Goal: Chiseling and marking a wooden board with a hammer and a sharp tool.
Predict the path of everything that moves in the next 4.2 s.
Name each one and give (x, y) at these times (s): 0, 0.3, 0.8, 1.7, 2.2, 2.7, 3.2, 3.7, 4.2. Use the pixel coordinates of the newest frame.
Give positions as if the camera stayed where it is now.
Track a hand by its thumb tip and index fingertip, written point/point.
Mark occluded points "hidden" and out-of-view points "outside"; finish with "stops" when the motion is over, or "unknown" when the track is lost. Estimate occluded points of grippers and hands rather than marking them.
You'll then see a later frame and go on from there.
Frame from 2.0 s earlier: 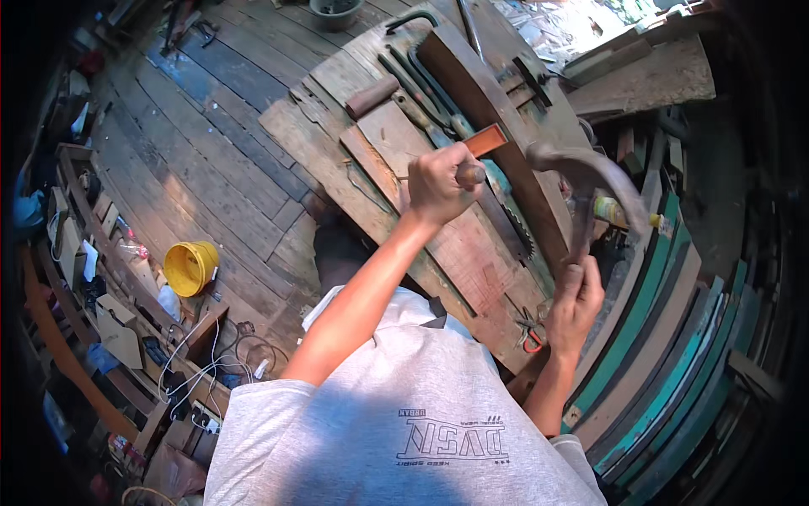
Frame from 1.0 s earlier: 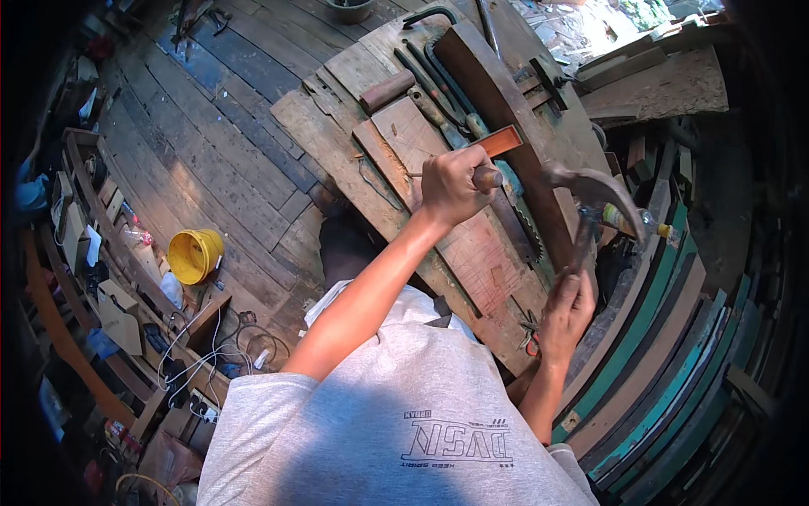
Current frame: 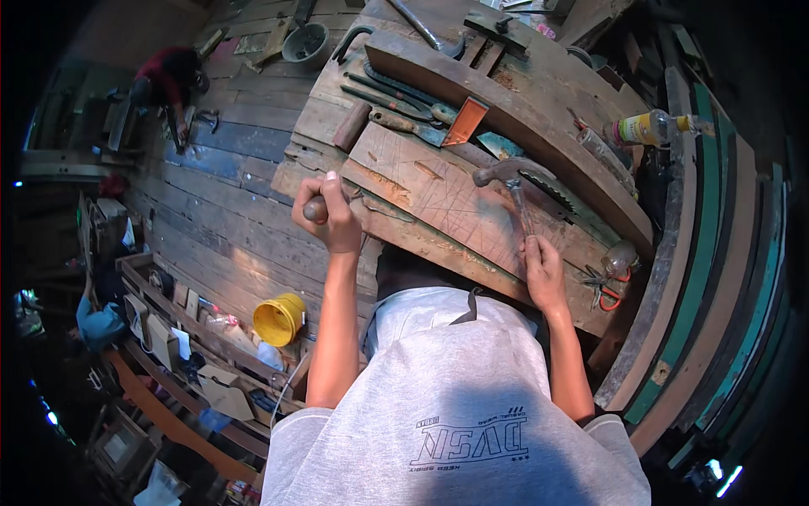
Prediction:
claw hammer: (520, 209) (496, 208) (502, 210) (494, 211) (495, 210) (498, 210) (498, 207) (524, 209) (535, 206)
wooden-handled chisel: (324, 207) (384, 196) (386, 198) (383, 196) (358, 197) (331, 191) (362, 240) (374, 235) (345, 177)
left hand: (330, 173)/(334, 197) (405, 180)/(399, 184) (401, 201)/(395, 190) (398, 194)/(389, 194) (374, 191)/(368, 186) (357, 175)/(349, 164) (390, 240)/(385, 228) (399, 240)/(392, 230) (373, 183)/(358, 182)
right hand: (529, 238)/(522, 251) (505, 235)/(506, 246) (503, 237)/(501, 241) (495, 242)/(498, 246) (496, 241)/(500, 247) (496, 239)/(500, 246) (498, 243)/(508, 245) (539, 235)/(548, 228) (554, 230)/(564, 222)

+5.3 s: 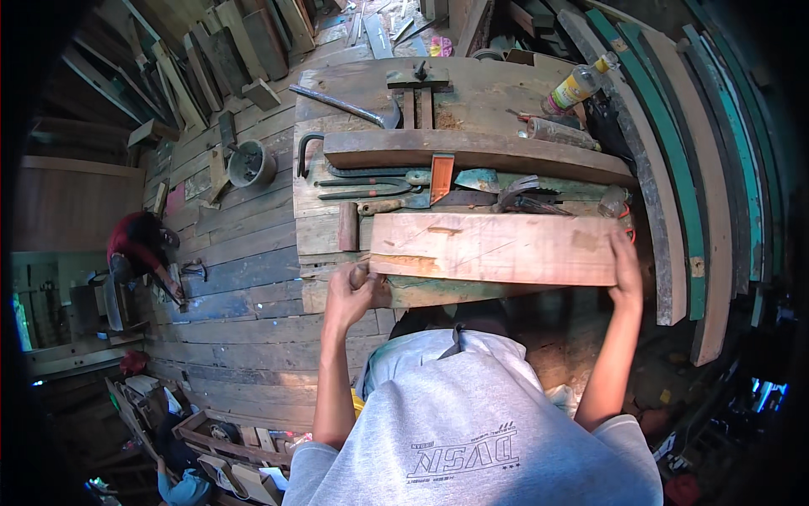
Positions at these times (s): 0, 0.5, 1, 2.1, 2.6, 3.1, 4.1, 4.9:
wooden-handled chisel: (356, 278) (363, 271) (363, 269) stops
marked wooden board: (496, 248) (518, 226) (496, 215) (517, 203) (508, 216) (507, 242) (478, 250) (472, 248)
left hand: (370, 277)/(370, 271) (378, 274)/(378, 260) (380, 265)/(375, 257) (390, 270)/(372, 237) (392, 270)/(379, 241) (391, 262)/(368, 234) (393, 269)/(377, 263) (393, 264)/(373, 248)
right hand: (615, 230)/(610, 226) (676, 181)/(666, 161) (663, 132)/(652, 80) (640, 134)/(627, 87) (650, 147)/(642, 92) (698, 216)/(693, 181) (575, 226)/(577, 224) (563, 241)/(571, 235)

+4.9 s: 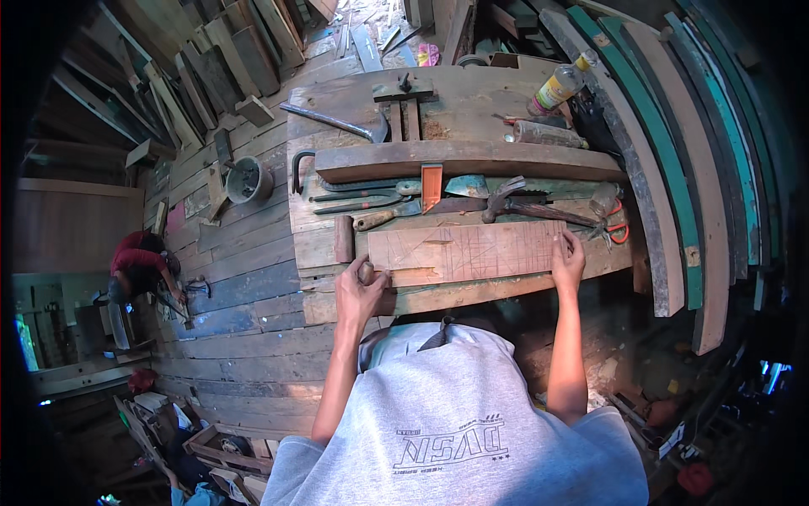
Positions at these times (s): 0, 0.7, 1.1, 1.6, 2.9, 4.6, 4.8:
wooden-handled chisel: (364, 275) (345, 286) (358, 301) (361, 298) (364, 302) (400, 308) (400, 310)
thin metal scriber: hidden hidden (410, 305) (426, 311) (439, 291) hidden hidden
left hand: (388, 272)/(368, 258) (359, 280)/(354, 273) (374, 302)/(368, 289) (375, 298)/(370, 290) (384, 299)/(370, 270) (438, 319)/(437, 301) (438, 319)/(440, 306)
right hand: (555, 239)/(564, 232) (407, 306)/(409, 293) (409, 302)/(420, 300) (429, 307)/(439, 302) (449, 299)/(456, 303) (436, 304)/(400, 299) (434, 307)/(401, 295)

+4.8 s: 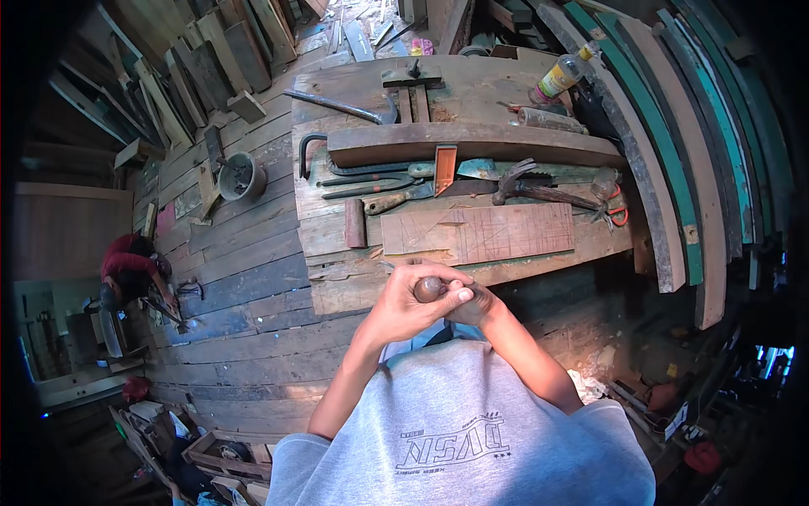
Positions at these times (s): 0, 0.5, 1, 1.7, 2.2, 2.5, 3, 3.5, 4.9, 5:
wooden-handled chisel: (426, 290) (422, 284) (375, 291) (377, 304) (369, 304) (370, 306) stops
thin metal scriber: hidden hidden (455, 261) (456, 263) (457, 261) (457, 263) (435, 268) (434, 262) (449, 261) (449, 261)
left hand: (467, 296)/(467, 284) (461, 286)/(465, 271) (400, 296)/(374, 252) (409, 294)/(380, 256) (406, 295)/(398, 252) stops
right hand: (457, 287)/(419, 279) (493, 268)/(422, 257) (461, 264)/(459, 259) (463, 271)/(463, 266) (467, 272)/(462, 258) (467, 275)/(461, 261) (442, 279)/(436, 267) (443, 268)/(441, 260) (456, 261)/(460, 261) (456, 262)/(460, 261)

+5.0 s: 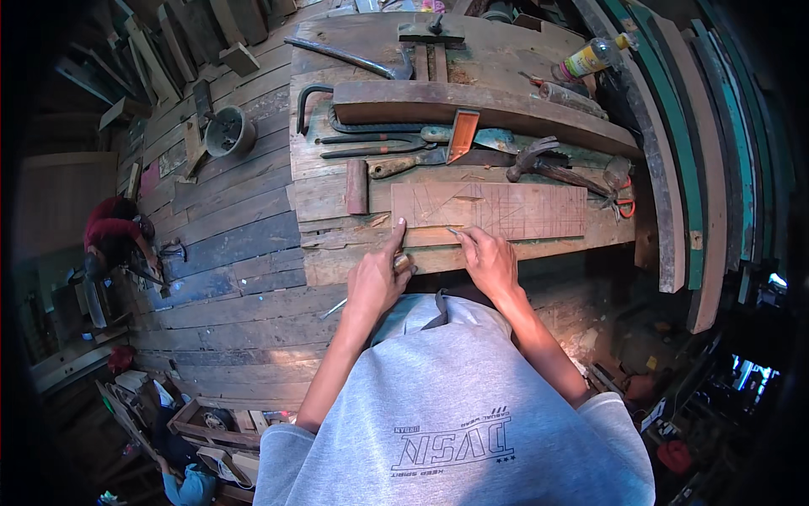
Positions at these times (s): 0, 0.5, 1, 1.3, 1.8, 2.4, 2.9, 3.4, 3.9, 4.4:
claw hammer: (551, 171) (551, 171) (551, 171) (551, 171) (551, 170) (549, 170) (586, 183) (580, 216) (581, 222) (576, 222)
wooden-handled chisel: (374, 278) (374, 278) (382, 275) (400, 265) (433, 258) (507, 250) (500, 231) (490, 229) stops
thin metal scriber: (456, 234) (508, 212) (494, 175) (494, 175) (487, 174) stops
left hand: (410, 268)/(402, 220) (411, 270)/(400, 219) (407, 276)/(393, 222) (409, 266)/(406, 256) (449, 260)/(441, 255) (542, 248)/(524, 254) (532, 222)/(510, 232) (521, 220)/(500, 229) stops
right hand: (463, 235)/(466, 235) (515, 214)/(513, 214) (499, 185)/(498, 173) (509, 185)/(505, 176) (556, 174)/(562, 163) (553, 177)/(564, 172) (585, 195)/(586, 211) (583, 231)/(573, 247) (582, 237)/(571, 252) (578, 238)/(567, 254)

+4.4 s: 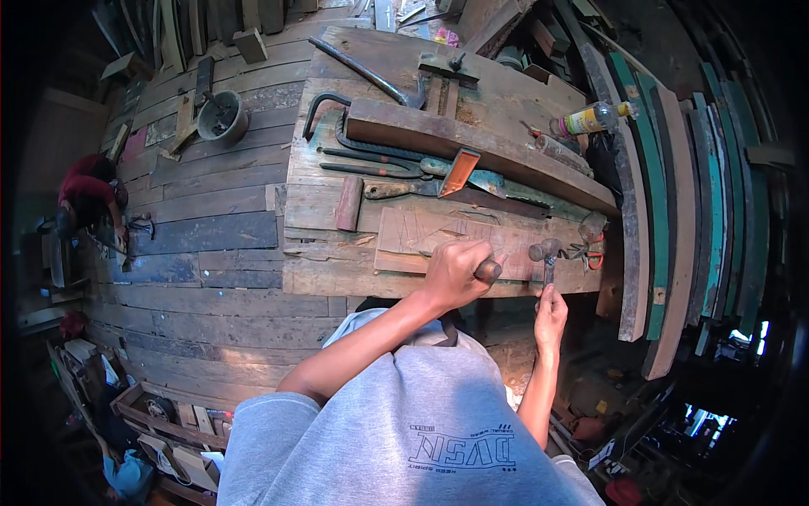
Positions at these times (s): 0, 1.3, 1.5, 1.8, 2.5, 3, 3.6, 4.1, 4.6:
claw hammer: (549, 269) (613, 316) (551, 289) (649, 319) (643, 329) (648, 328) (601, 301) (603, 303) (569, 260)
left hand: (499, 260)/(478, 265) (496, 243)/(474, 254) (496, 247)/(478, 253) (495, 246)/(476, 254) (497, 245)/(477, 253) (495, 245)/(474, 254) (494, 251)/(480, 249) (498, 245)/(475, 253) (494, 248)/(474, 255)
right hand: (548, 284)/(535, 298) (608, 341)/(577, 332) (551, 308)/(541, 324) (639, 338)/(609, 333) (626, 343)/(592, 338) (632, 337)/(601, 333) (590, 320)/(566, 324) (590, 319)/(571, 320) (569, 278)/(551, 295)

